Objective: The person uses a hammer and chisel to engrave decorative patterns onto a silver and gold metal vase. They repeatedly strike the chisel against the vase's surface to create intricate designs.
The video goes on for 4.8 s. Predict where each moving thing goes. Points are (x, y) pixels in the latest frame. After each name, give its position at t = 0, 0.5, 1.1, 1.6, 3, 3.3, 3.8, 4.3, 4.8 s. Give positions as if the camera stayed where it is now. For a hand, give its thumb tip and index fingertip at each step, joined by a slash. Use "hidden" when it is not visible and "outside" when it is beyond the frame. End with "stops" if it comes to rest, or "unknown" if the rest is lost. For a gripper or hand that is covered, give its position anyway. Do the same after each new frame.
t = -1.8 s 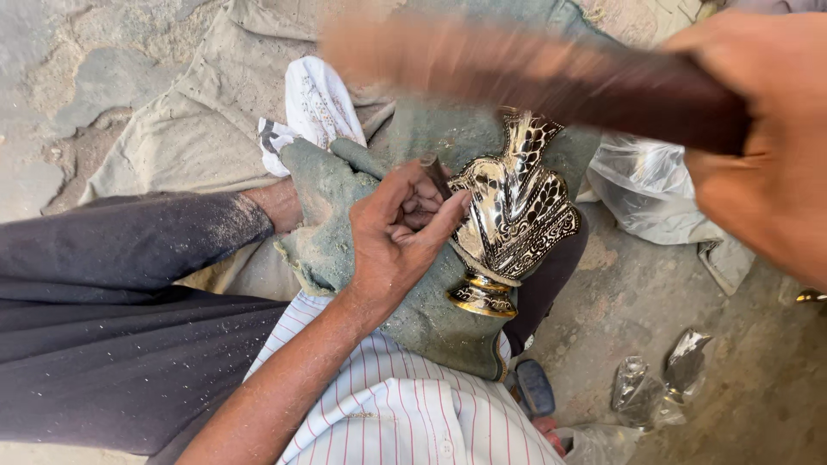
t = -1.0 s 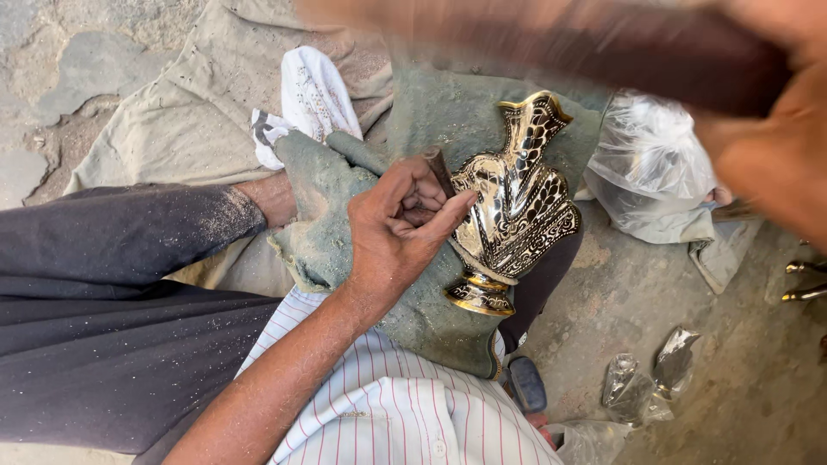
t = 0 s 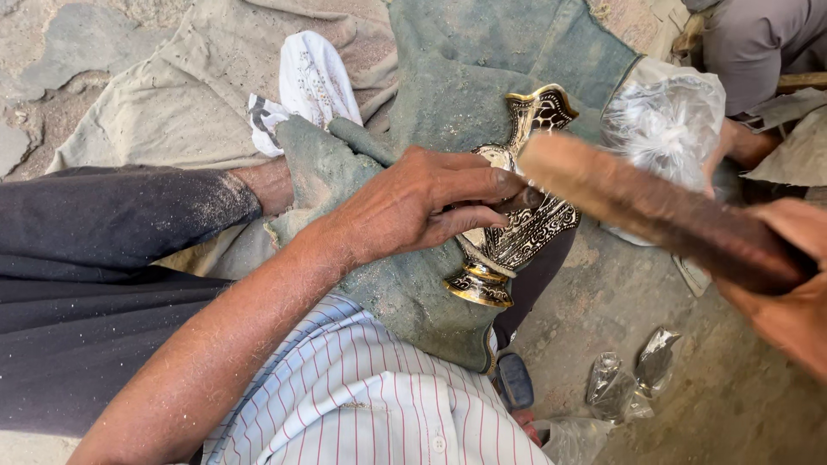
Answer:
wooden mallet stick: (665, 213) (722, 151) (630, 180) (712, 241) (613, 315) (695, 350) (606, 325) (728, 413) (718, 426)
small metal chisel: (517, 203) (463, 145) (492, 196) (551, 194) (522, 216) (522, 218) (516, 219) stops
engraved silver and gold vase: (512, 204) (512, 204) (519, 223) (510, 186) stops
left hand: (507, 227)/(527, 188) (481, 195)/(478, 142) (482, 225)/(493, 182) (542, 227)/(559, 192) (488, 229)/(546, 209) (484, 232)/(546, 215) (482, 229)/(540, 216) (482, 229)/(540, 224) (480, 227)/(532, 220)
right hand: (691, 260)/(705, 245) (659, 251)/(688, 230) (557, 231)/(577, 222) (612, 299)/(645, 260) (598, 348)/(627, 341) (592, 347)/(622, 339) (604, 360)/(634, 356) (589, 348)/(611, 351) (600, 350)/(637, 352)

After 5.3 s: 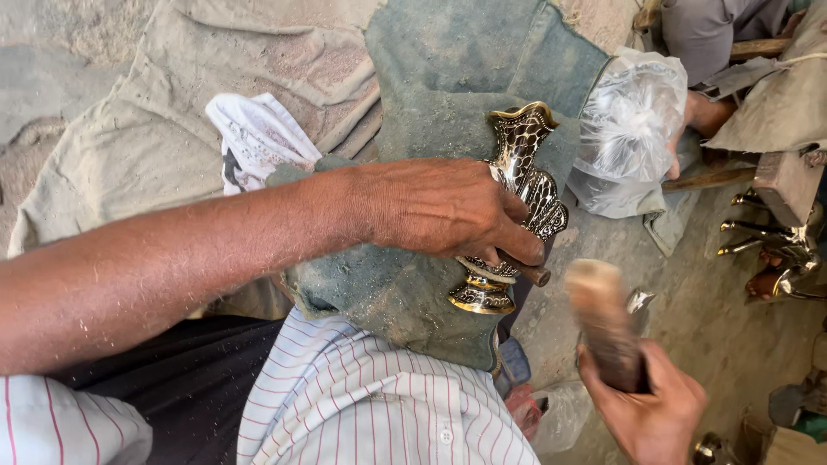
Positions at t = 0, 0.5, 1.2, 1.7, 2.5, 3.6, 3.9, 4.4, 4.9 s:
wooden mallet stick: (605, 325) (719, 404) (585, 318) (697, 325) (613, 247) (469, 335) (460, 327) (691, 273) (626, 58)
small metal chisel: (523, 267) (526, 270) (520, 265) (533, 214) (528, 204) hidden hidden (477, 169) (433, 157)
left hand: (496, 269)/(544, 262) (498, 269)/(546, 266) (505, 260)/(549, 261) (517, 242)/(545, 204) (529, 223)/(547, 199) (491, 333)/(519, 291) (474, 338)/(504, 300) (483, 209)/(481, 169) (465, 185)/(436, 174)
right hand: (597, 360)/(624, 356) (598, 358)/(622, 356) (575, 348)/(604, 344) (623, 333)/(653, 318) (614, 280)/(624, 257) (488, 348)/(508, 325) (475, 355)/(492, 327) (622, 284)/(659, 240) (675, 134)/(689, 86)

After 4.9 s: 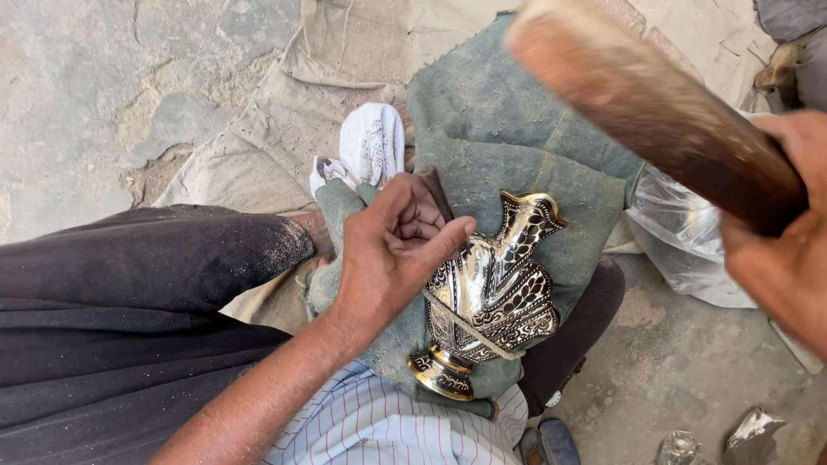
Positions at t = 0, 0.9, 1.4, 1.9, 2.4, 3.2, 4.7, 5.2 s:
wooden mallet stick: (653, 114) (560, 127) (532, 108) (611, 67) (567, 139) (572, 122) (732, 63) (604, 139)
small metal chisel: (438, 198) (449, 189) (449, 190) (452, 189) (458, 191) (460, 194) (465, 178) (479, 176)
left hand: (466, 226)/(440, 214) (469, 221)/(447, 180) (467, 223)/(450, 184) (469, 222)/(456, 181) (472, 226)/(460, 183) (477, 230)/(461, 196) (484, 214)/(468, 181) (488, 212)/(479, 166)
right hand: (720, 195)/(726, 143) (677, 136)/(633, 100) (643, 142)/(592, 108) (646, 126)/(603, 102) (639, 130)/(608, 88) (671, 144)/(655, 121) (701, 142)/(684, 107) (672, 161)/(648, 115)

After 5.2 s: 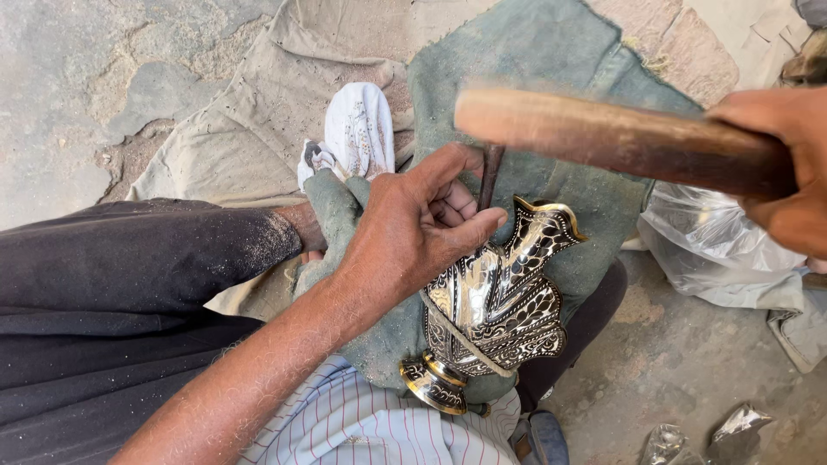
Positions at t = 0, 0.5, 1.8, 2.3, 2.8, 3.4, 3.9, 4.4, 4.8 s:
wooden mallet stick: (627, 139) (607, 105) (813, 163) (737, 193) (692, 211) outside (704, 181) outside (704, 119)
small metal chisel: (490, 178) (492, 177) (495, 184) (501, 181) (500, 209) (507, 204) (504, 202) (461, 231) (459, 225)
left hand: (497, 219)/(491, 167) (500, 218)/(494, 166) (500, 232)/(488, 192) (503, 234)/(516, 166) (495, 249)/(523, 187) (495, 246)/(522, 182) (497, 241)/(509, 184) (476, 270)/(452, 246) (472, 269)/(460, 220)
right hand: (698, 169)/(679, 117) (698, 186)/(671, 153) (714, 172)/(710, 138) (744, 252)/(755, 223) (760, 272)/(783, 243) (752, 272)/(778, 249) (781, 252)/(802, 242) (799, 247)/(814, 246) (812, 213)/(819, 221)

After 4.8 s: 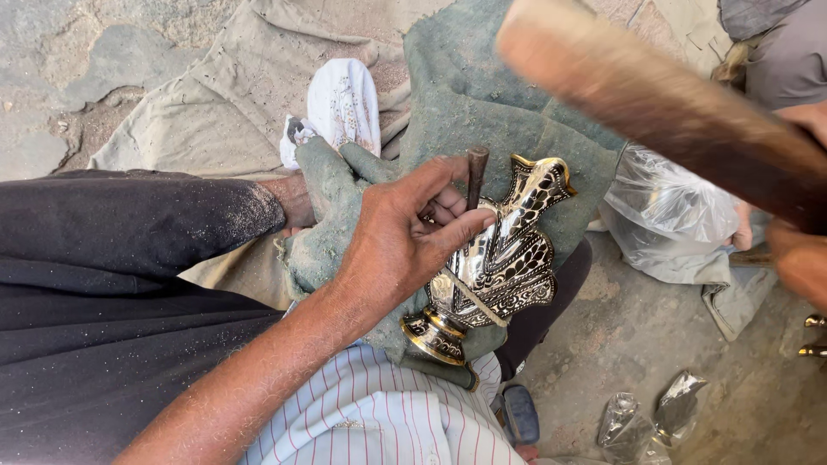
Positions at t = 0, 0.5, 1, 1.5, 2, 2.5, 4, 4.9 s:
wooden mallet stick: (665, 110) (652, 105) (622, 152) (620, 124) (763, 259) (785, 293) (670, 218) (681, 225)
small metal chisel: (474, 181) (477, 183) (475, 182) (487, 186) (404, 148) (529, 227) stops
left hand: (487, 223)/(474, 176) (484, 226)/(474, 182) (488, 219)/(475, 171) (491, 224)/(486, 173) (437, 185)/(427, 152) (518, 263)/(542, 208) (517, 263)/(536, 206) (515, 263)/(534, 206)
right hand: (753, 193)/(758, 200) (719, 175)/(723, 161) (715, 182)/(711, 148) (706, 206)/(692, 179) (706, 269)/(743, 246) (707, 300)/(736, 275) (720, 274)/(729, 268) (735, 272)/(751, 282)

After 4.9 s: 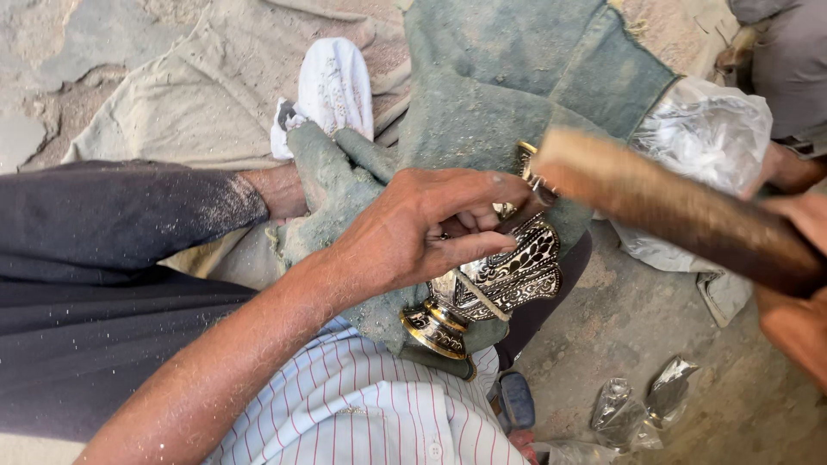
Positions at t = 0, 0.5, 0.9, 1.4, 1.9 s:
wooden mallet stick: (678, 211) (796, 288) (791, 208) (636, 183) (613, 180)
small metal chisel: (523, 213) (544, 212) (553, 231) (557, 216) (541, 210)
left hand: (512, 249)/(532, 189) (527, 250)/(555, 194) (536, 262)/(578, 210) (534, 255)/(566, 196) (527, 248)/(555, 191)
right hand: (732, 258)/(747, 267) (747, 256)/(768, 270) (683, 272)/(706, 223) (679, 252)/(693, 222) (669, 237)/(686, 204)

